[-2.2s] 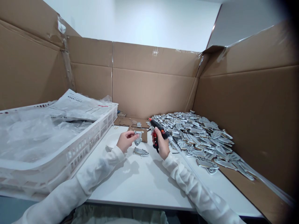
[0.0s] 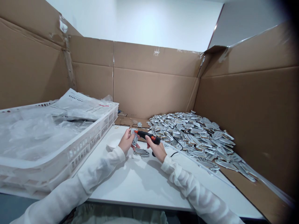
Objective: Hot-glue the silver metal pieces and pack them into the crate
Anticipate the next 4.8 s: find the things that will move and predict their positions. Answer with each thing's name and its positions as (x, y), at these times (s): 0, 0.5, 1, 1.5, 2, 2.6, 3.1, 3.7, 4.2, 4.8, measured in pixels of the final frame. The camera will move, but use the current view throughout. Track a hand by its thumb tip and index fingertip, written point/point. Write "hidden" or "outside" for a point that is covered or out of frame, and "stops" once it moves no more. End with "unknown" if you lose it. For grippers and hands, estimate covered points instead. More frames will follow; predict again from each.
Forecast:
black and orange hot glue gun: (149, 137) (155, 131) (151, 134) (178, 125) (177, 131) (178, 133) (167, 135) (151, 140) (145, 145) (146, 144)
small translucent tab: hidden hidden hidden hidden hidden (141, 138) (143, 139) (144, 145) hidden hidden
left hand: (137, 132)/(135, 133) (137, 132)/(134, 134) (139, 133)/(135, 133) (124, 141)/(121, 140) (124, 136)/(123, 138) (138, 137)/(139, 139) (143, 141)/(142, 142) (142, 145)/(142, 144) (138, 144)/(138, 145) (140, 147)/(139, 145)
right hand: (147, 136)/(149, 147) (150, 133)/(151, 138) (144, 138)/(144, 141) (170, 125)/(172, 127) (172, 129)/(173, 129) (172, 130)/(174, 130) unknown

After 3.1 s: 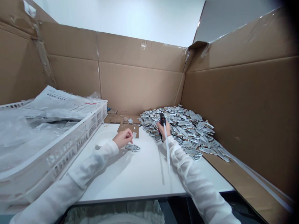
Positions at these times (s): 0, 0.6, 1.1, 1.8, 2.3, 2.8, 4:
black and orange hot glue gun: (157, 130) (141, 135) (136, 141) (136, 140) (143, 132) (139, 135) (141, 130)
silver metal piece: (133, 147) (133, 147) hidden hidden (135, 148) (133, 146) (126, 129)
left hand: (133, 137)/(132, 138) (132, 141)/(133, 140) (129, 141)/(129, 142) (131, 144)/(130, 142) (133, 144)/(130, 143) (132, 144)/(131, 143) (130, 129)/(127, 130)

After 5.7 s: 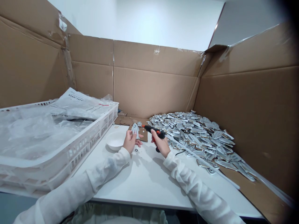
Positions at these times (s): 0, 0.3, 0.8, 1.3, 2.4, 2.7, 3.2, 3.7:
black and orange hot glue gun: (155, 131) (164, 127) (154, 133) (151, 136) (151, 135) (151, 136) (151, 136) (161, 128)
silver metal piece: (135, 131) (141, 133) (137, 136) (138, 137) (137, 137) (137, 138) (138, 138) (140, 136)
left hand: (139, 131)/(134, 133) (141, 132)/(138, 135) (138, 131)/(137, 133) (137, 132)/(137, 133) (138, 131)/(137, 134) (138, 132)/(137, 134) (138, 131)/(137, 134) (141, 134)/(140, 136)
right hand: (153, 130)/(153, 141) (162, 126)/(157, 133) (152, 132)/(150, 140) (149, 135)/(150, 144) (148, 135)/(151, 144) (148, 135)/(151, 144) (148, 135)/(151, 143) (154, 131)/(156, 133)

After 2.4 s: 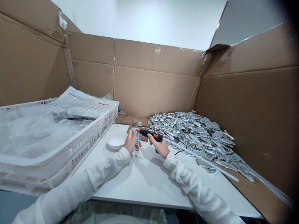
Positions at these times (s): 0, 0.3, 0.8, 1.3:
black and orange hot glue gun: (151, 135) (151, 135) (151, 135) (161, 128)
right hand: (148, 134)/(152, 144) (148, 134)/(152, 144) (148, 134)/(151, 143) (154, 130)/(156, 133)

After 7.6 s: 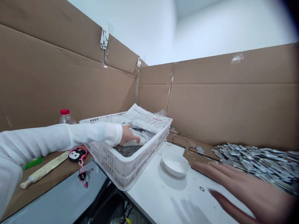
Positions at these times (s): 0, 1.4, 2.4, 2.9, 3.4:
printed paper and clear plastic cover sheets: (139, 123) (133, 122) (145, 121) (149, 122) (152, 117)
left hand: (123, 141)/(138, 142) (113, 109)/(114, 109) (133, 114)/(132, 109) (138, 114)/(139, 112) unknown
right hand: (198, 179)/(182, 156) (147, 119)/(149, 122) unknown

